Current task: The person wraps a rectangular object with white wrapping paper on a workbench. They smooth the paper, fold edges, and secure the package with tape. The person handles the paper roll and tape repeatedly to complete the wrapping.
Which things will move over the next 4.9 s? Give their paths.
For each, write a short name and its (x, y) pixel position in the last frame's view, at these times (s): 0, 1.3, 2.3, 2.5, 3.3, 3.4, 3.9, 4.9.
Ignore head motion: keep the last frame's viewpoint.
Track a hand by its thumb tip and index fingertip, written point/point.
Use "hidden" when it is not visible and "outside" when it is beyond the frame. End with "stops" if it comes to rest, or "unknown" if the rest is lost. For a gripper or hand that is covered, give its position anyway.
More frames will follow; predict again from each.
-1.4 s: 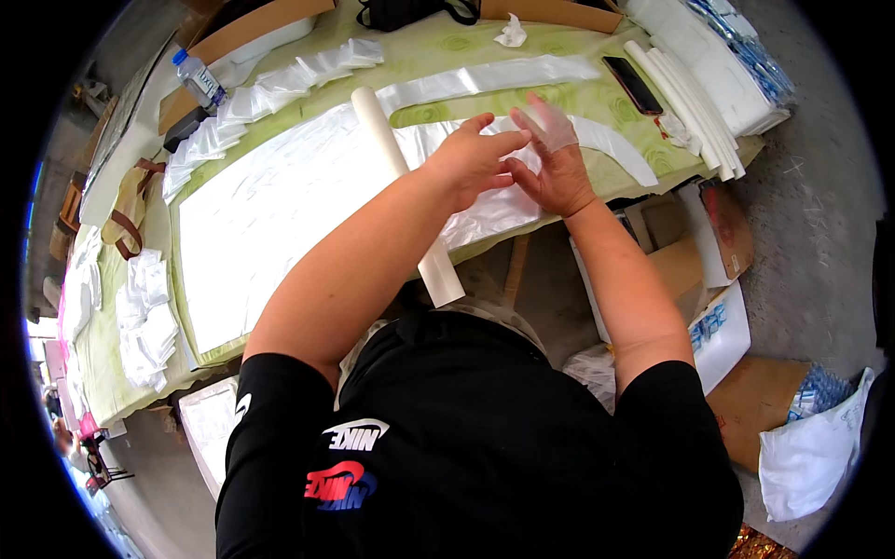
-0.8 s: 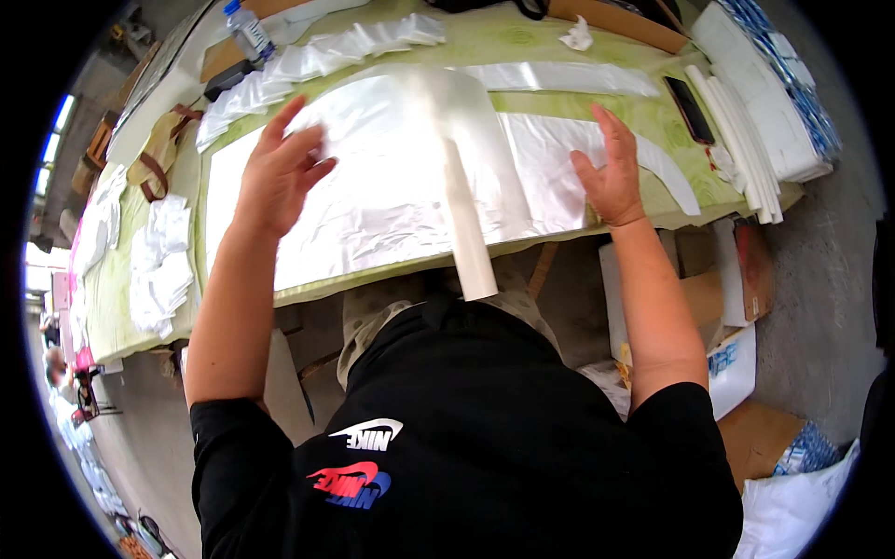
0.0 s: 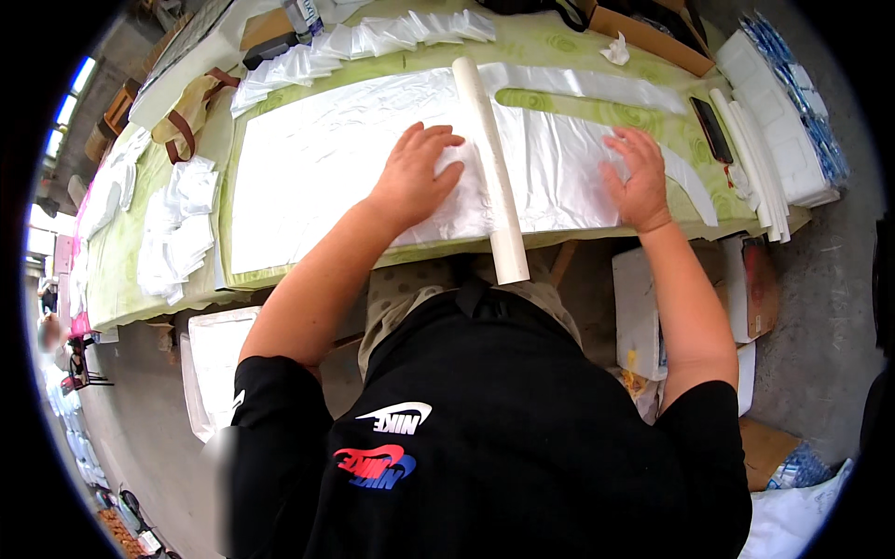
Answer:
white rolling tube: (494, 168) (443, 172) (426, 176) (421, 177) (367, 185) (362, 182) (300, 196) (320, 171)
white plastic apron: (454, 168) (464, 155) (426, 159) (415, 159) (362, 169) (359, 168) (300, 182) (314, 143)
left hand: (451, 168)/(451, 140) (448, 178)/(447, 138) (401, 147)/(399, 107) (419, 163)/(437, 145) (328, 183)/(336, 161) (336, 164)/(341, 137) (292, 199)/(284, 170) (309, 151)/(323, 135)
right hand: (602, 168)/(606, 141) (496, 102)/(515, 76) (424, 208)/(404, 164) (413, 232)/(396, 209) (351, 246)/(346, 227) (344, 248)/(342, 230) (413, 272)/(404, 264) (403, 279)/(395, 211)

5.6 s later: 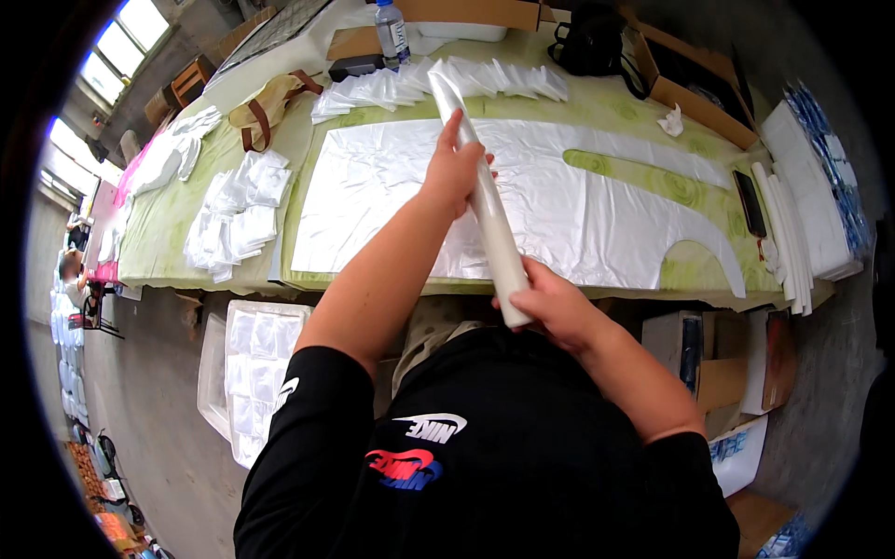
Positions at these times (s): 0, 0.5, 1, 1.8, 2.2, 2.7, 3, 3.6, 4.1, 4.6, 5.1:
white rolling tube: (488, 207) (542, 252) (552, 211) (536, 155) (531, 175) stops
white plastic apron: (470, 157) (476, 148) (451, 198) (471, 229) (478, 252) (480, 246) (481, 216) (483, 220) (489, 275) (502, 230) (503, 234)
left hand: (481, 152)/(457, 116) (478, 132)/(463, 117) (461, 191)/(461, 174) (474, 287)/(492, 279) (454, 317)/(494, 294) (461, 267)/(472, 239) (466, 249)/(456, 213) (495, 266)/(491, 208) (464, 285)/(499, 262) (479, 244)/(476, 208) (499, 259)/(508, 213)
right hand: (514, 298)/(501, 260) (579, 342)/(571, 301) (612, 307)/(608, 260) (581, 197)/(582, 166) (511, 272)/(486, 255) (503, 268)/(493, 249) (500, 239)/(505, 237) (499, 238)/(511, 221) (529, 294)/(521, 266) (519, 245)/(530, 251) (519, 236)/(528, 223)

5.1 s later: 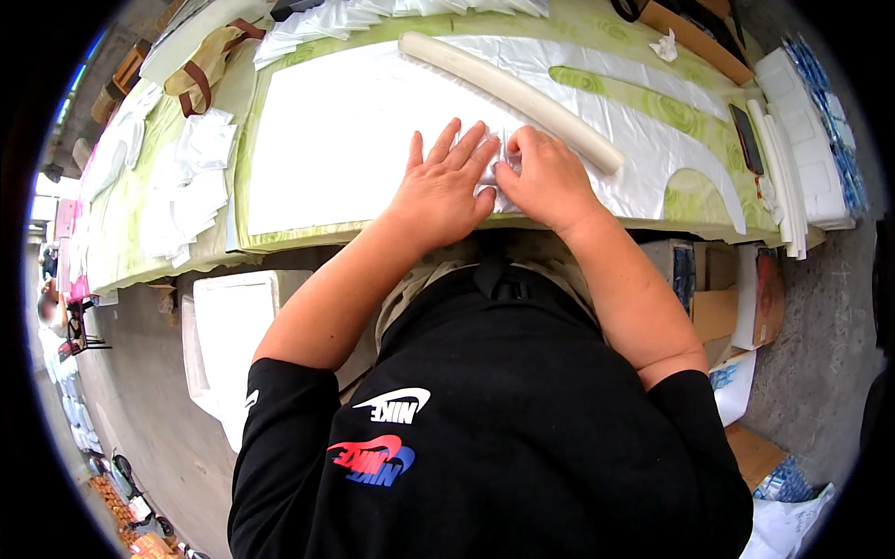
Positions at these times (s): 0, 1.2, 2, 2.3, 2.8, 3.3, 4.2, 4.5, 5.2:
white rolling tube: (517, 94) (517, 94) (517, 94) (517, 94) (508, 102) (558, 145) (552, 154) stops
white plastic apron: (487, 161) (484, 195) (548, 6) (553, 14) (552, 6) stops
white plastic apron: (468, 119) (468, 119) (468, 119) (468, 119) (468, 119) (468, 119) (474, 136) (539, 136) (495, 130)
left hand: (483, 189)/(489, 137) (436, 158)/(434, 145) (463, 204)/(466, 189) (464, 206)/(467, 189) (458, 199)/(463, 185) (506, 169)/(520, 141) (622, 169)/(615, 166) (626, 165)/(615, 159) (438, 62)/(427, 50)
right hand: (504, 163)/(513, 147) (508, 201)/(515, 169) (555, 13)/(565, 12) (565, 18)/(570, 20) (586, 193)/(583, 149) (560, 252)/(579, 206) (636, 232)/(645, 209) (674, 143)/(692, 121) (669, 153)/(677, 136)

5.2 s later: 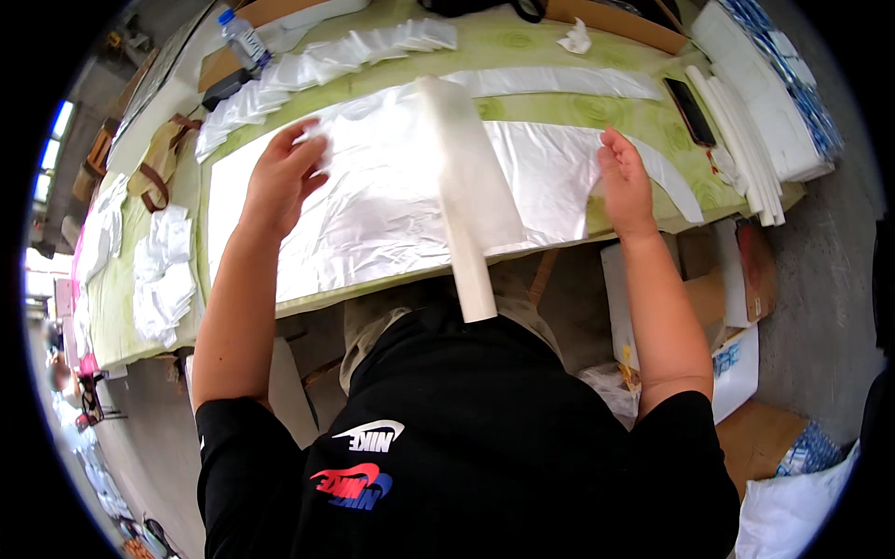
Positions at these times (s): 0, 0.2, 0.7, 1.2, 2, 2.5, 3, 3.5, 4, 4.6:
white rolling tube: (456, 198) (456, 198) (456, 198) (446, 193) (396, 203) (386, 208) (373, 210) (313, 226) (255, 236) (212, 243)
white plastic apron: (420, 175) (414, 191) (431, 179) (447, 172) (447, 175) (433, 179) (405, 172) (350, 186) (275, 210) (222, 212)
left hand: (328, 137)/(323, 124) (286, 196)/(276, 177) (434, 203)/(428, 163) (433, 187)/(444, 146) (394, 209)/(391, 172) (390, 209)/(383, 173) (355, 193)/(363, 163) (298, 223)/(324, 194) (271, 250)/(249, 210) (219, 225)/(204, 208)
right hand: (595, 154)/(604, 132) (584, 157)/(588, 141) (574, 172)/(579, 154) (448, 253)/(443, 224) (550, 86)/(574, 73) (499, 141)/(507, 96) (378, 260)/(354, 229) (320, 286)/(312, 275) (359, 319)/(347, 314) (381, 309)/(368, 299)

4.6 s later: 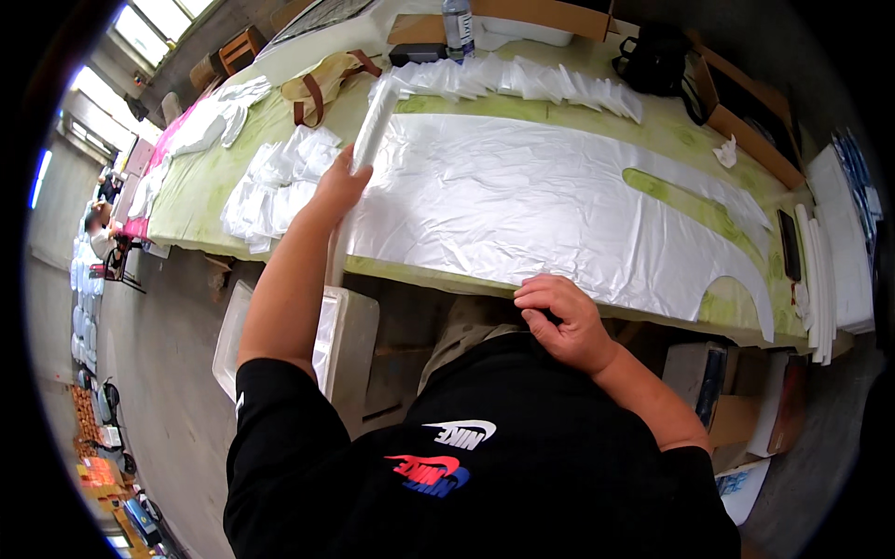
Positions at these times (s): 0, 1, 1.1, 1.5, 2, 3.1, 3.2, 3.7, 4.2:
white rolling tube: (354, 182) (599, 278) (627, 308) (581, 229) (630, 208) (635, 225) stops
white plastic apron: (361, 161) (514, 130) (522, 151) (521, 219) (543, 242) (553, 267) (556, 267) (565, 234) (562, 248)
left hand: (372, 168)/(359, 147) (529, 123)/(509, 106) (534, 136)/(524, 122) (536, 222)/(536, 201) (539, 259)/(549, 251) (525, 297)/(555, 265) (527, 294)/(555, 266) (543, 268)/(540, 211) (551, 277)/(551, 217)
right hand: (525, 315)/(520, 301) (645, 397)/(635, 351) (660, 411)/(656, 363) (636, 317)/(643, 278) (667, 288)/(674, 248) (558, 315)/(553, 301) (561, 313)/(556, 299) (572, 245)/(575, 248) (566, 231)/(576, 235)

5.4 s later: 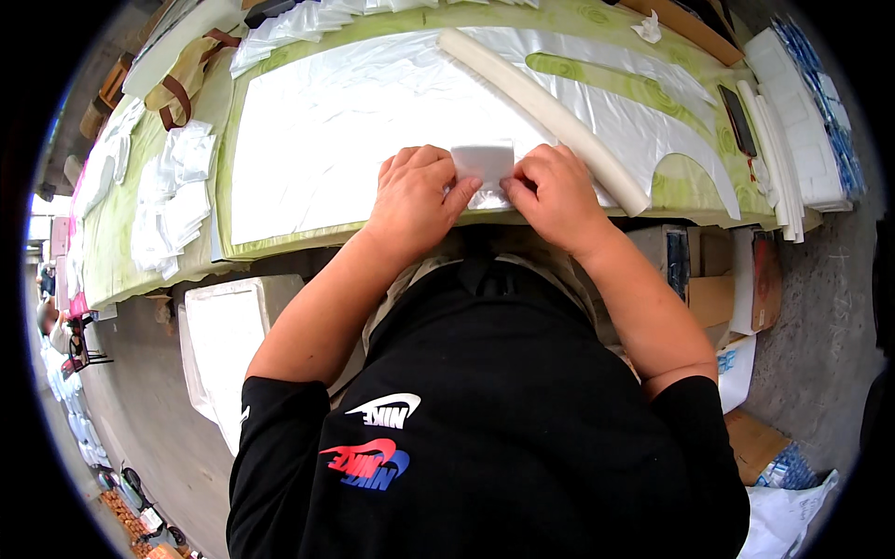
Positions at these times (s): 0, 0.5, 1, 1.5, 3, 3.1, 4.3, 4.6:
white plastic apron: (484, 170) (486, 161) (485, 158) (472, 244) outside stops
white plastic apron: (445, 119) (445, 119) (445, 119) (445, 119) (445, 119) (445, 119) (481, 131) (482, 133)
left hand: (474, 185)/(453, 181) (491, 174)/(490, 129) (476, 222)/(475, 182) (468, 222)/(475, 218) (447, 185)/(449, 173) (448, 183)/(450, 172) (627, 200)/(611, 168) (616, 194)/(611, 168)
right hand: (511, 185)/(516, 179) (510, 172)/(518, 169) (511, 169)/(508, 135) (494, 239)/(497, 186) (572, 45)/(576, 35) (581, 72)/(585, 55) (598, 231)/(598, 208) (611, 217)/(608, 205)

